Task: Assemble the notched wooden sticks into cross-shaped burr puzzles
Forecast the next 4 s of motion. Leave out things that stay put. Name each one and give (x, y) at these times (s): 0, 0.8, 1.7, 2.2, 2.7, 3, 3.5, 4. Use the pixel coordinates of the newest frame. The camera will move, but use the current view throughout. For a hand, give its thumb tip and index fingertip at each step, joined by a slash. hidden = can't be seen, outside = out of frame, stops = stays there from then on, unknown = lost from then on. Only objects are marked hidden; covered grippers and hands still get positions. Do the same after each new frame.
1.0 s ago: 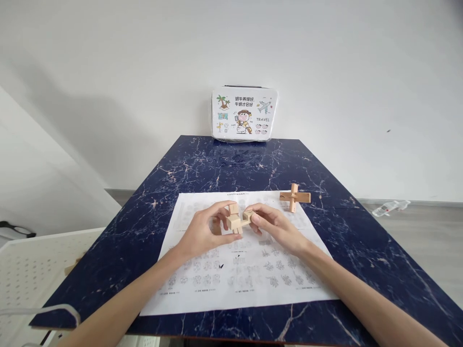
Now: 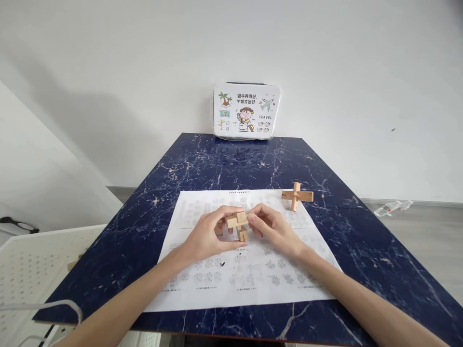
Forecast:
pale notched wooden stick: (237, 221) (218, 197) (219, 198) (218, 196) (232, 207) (234, 211) (233, 216) (232, 222)
pale notched wooden stick: (242, 223) (219, 199) (221, 200) (221, 201) (233, 213) (236, 218) (236, 222) (238, 228)
pale notched wooden stick: hidden (218, 229) (225, 236) (246, 216) (245, 215) (243, 220) (243, 221) (241, 227)
left hand: (247, 246)/(244, 213) (231, 208)/(221, 191) (230, 210)/(223, 192) (232, 214)/(222, 189) (239, 228)/(234, 199) (241, 233)/(238, 203) (243, 237)/(240, 207) (245, 244)/(244, 211)
right hand: (248, 215)/(248, 222) (245, 218)/(246, 224) (235, 245)/(223, 232) (247, 218)/(242, 216) (246, 215)/(244, 214) (245, 218)/(244, 218) (246, 225)/(247, 222) (244, 232)/(244, 227)

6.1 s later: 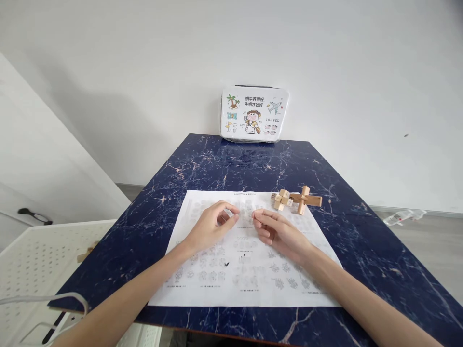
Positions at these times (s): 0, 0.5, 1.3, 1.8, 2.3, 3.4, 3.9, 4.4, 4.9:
brown notched wooden slat: (306, 200) (306, 200) (306, 200) (306, 200) (301, 197) (282, 190) (238, 225) (235, 222) (239, 227)
brown slotted wooden slat: (303, 200) (303, 200) (303, 200) (301, 199) (300, 198) (276, 191) (240, 226) (236, 223) (239, 227)
brown slotted wooden slat: (303, 200) (303, 200) (303, 200) (303, 200) (303, 200) (277, 194) (239, 231) (236, 227) (239, 231)
left hand: (240, 216)/(240, 217) (240, 217)/(240, 219) (240, 218)/(238, 223) (227, 212)/(227, 218) (216, 201)/(212, 206) (211, 200)/(211, 208) (244, 257)/(242, 203) (246, 252)/(243, 206) (246, 260)/(248, 209)
right hand: (255, 213)/(259, 225) (255, 213)/(259, 226) (256, 213)/(259, 224) (307, 184)/(308, 213) (314, 186)/(317, 189) (288, 193)/(282, 193) (250, 226)/(244, 222) (250, 222)/(245, 222) (248, 227)/(244, 228)

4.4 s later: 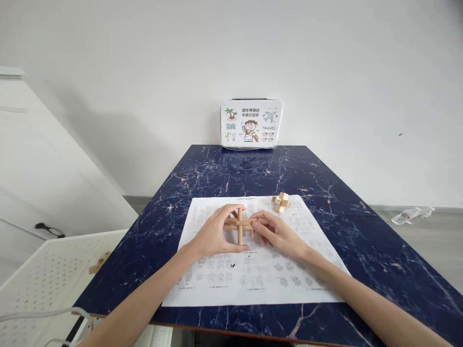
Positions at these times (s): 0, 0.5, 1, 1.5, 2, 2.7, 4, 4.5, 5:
brown notched wooden slat: (239, 225) (244, 229) (240, 222) (237, 224) (239, 223) (241, 223) (254, 210) (255, 209) (248, 210)
brown slotted wooden slat: (240, 226) (243, 229) (244, 223) (240, 215) (220, 205) hidden (222, 208) stops
brown slotted wooden slat: (240, 227) (243, 231) (243, 224) (242, 234) (243, 223) (244, 225) (230, 216) (216, 209) (216, 210)
left hand: (251, 253)/(246, 209) (252, 260)/(251, 211) (251, 250)/(242, 200) (242, 228)/(233, 194) (229, 213)/(214, 193) (250, 256)/(246, 201) (236, 232)/(233, 201) (228, 218)/(215, 200) (229, 216)/(216, 199)
right hand: (253, 223)/(249, 224) (251, 228)/(248, 230) (253, 226)/(251, 226) (252, 228)/(249, 228) (252, 226)/(250, 225) (251, 224)/(252, 227) (268, 208)/(268, 214) (263, 207)/(264, 210) (259, 218)/(256, 209)

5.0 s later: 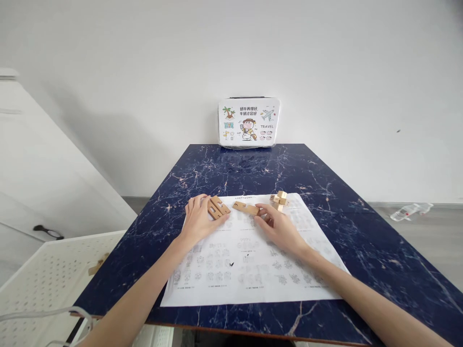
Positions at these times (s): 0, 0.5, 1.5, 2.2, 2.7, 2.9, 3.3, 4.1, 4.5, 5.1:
brown notched wooden slat: (247, 209) (241, 209) (241, 210) (233, 213) (213, 207) (211, 206) (212, 206) (209, 202) stops
brown slotted wooden slat: (221, 205) (224, 209) (223, 210) (227, 219) (208, 211) (208, 211) (209, 211) (203, 208) stops
brown slotted wooden slat: (214, 210) (218, 214) (219, 216) (222, 224) hidden hidden hidden (196, 214) stops
pale notched wooden stick: (279, 200) (279, 200) (279, 200) (279, 200) (279, 200) (279, 200) (280, 199) (245, 227) (245, 214) (249, 222)
pale notched wooden stick: (279, 201) (279, 201) (279, 201) (279, 201) (279, 201) (279, 201) (281, 201) (245, 227) (245, 217) (248, 225)
pale notched wooden stick: (279, 200) (279, 200) (279, 200) (279, 200) (279, 200) (279, 200) (277, 199) (244, 230) (243, 217) (248, 221)
left hand: (228, 216)/(215, 199) (230, 220)/(224, 202) (232, 219)/(221, 208) (239, 229)/(235, 203) (218, 209)/(212, 200) (217, 208)/(208, 199) (221, 209)/(213, 200) (251, 245)/(250, 218) (245, 234)/(243, 203) (243, 219)/(248, 217)
right hand: (257, 217)/(255, 208) (257, 225)/(248, 217) (256, 225)/(247, 221) (254, 233)/(238, 222) (260, 217)/(256, 202) (266, 207)/(270, 195) (273, 198)/(277, 197) (255, 229)/(251, 232) (247, 229)/(248, 226) (252, 225)/(248, 221)

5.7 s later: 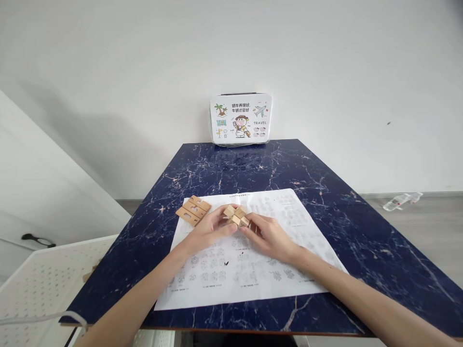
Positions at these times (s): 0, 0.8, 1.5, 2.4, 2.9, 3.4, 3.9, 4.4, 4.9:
pale notched wooden stick: (237, 216) (235, 218) (236, 220) (237, 221) (236, 221) (237, 208) (228, 199) (238, 207) (245, 202)
pale notched wooden stick: (236, 216) (235, 217) (235, 219) (234, 226) (232, 226) (236, 216) (242, 217) (240, 215) (242, 213)
pale notched wooden stick: (239, 219) (238, 220) (239, 221) (240, 220) (239, 219) (241, 211) (231, 211) (241, 221) (241, 221)
left hand: (238, 226)/(241, 208) (237, 221)/(237, 211) (238, 222)/(240, 213) (231, 213)/(237, 210) (227, 207)/(244, 219) (228, 207)/(233, 218) (220, 201)/(224, 208) (231, 210)/(232, 217) (233, 212)/(230, 222)
right hand: (241, 228)/(244, 230) (244, 226)/(245, 228) (243, 225)/(252, 233) (245, 225)/(242, 221) (241, 229)/(246, 233) (246, 216)/(244, 215) (247, 221)/(251, 224) (241, 225)/(245, 228) (251, 212)/(253, 216)

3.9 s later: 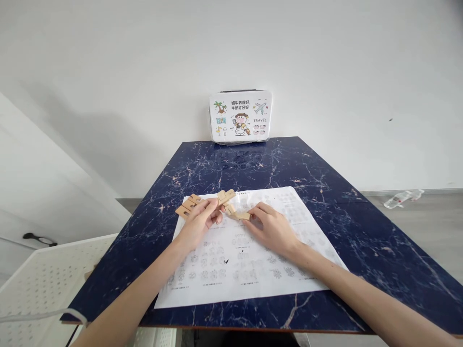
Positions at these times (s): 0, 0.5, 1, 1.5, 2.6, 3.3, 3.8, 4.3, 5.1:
pale notched wooden stick: (226, 197) (237, 205) (244, 200) (243, 208) (233, 218) (219, 216) (201, 205) (191, 203) (191, 203)
pale notched wooden stick: (241, 215) (240, 213) (241, 211) (240, 218) (229, 224) (215, 220) (199, 210) (186, 211) (186, 211)
pale notched wooden stick: (230, 209) (241, 219) (241, 219) (240, 229) (225, 229) (213, 223) (202, 219) (190, 215) (190, 215)
left hand: (219, 199)/(223, 207) (230, 209)/(231, 215) (232, 210)/(229, 221) (232, 221)/(225, 233) (234, 229)/(235, 220) (227, 218)/(223, 216) (206, 203)/(203, 202) (234, 232)/(223, 241) (234, 231)/(222, 240)
right hand: (247, 219)/(250, 222) (240, 223)/(244, 226) (250, 210)/(252, 214) (252, 213)/(252, 214) (247, 226)/(238, 223) stops

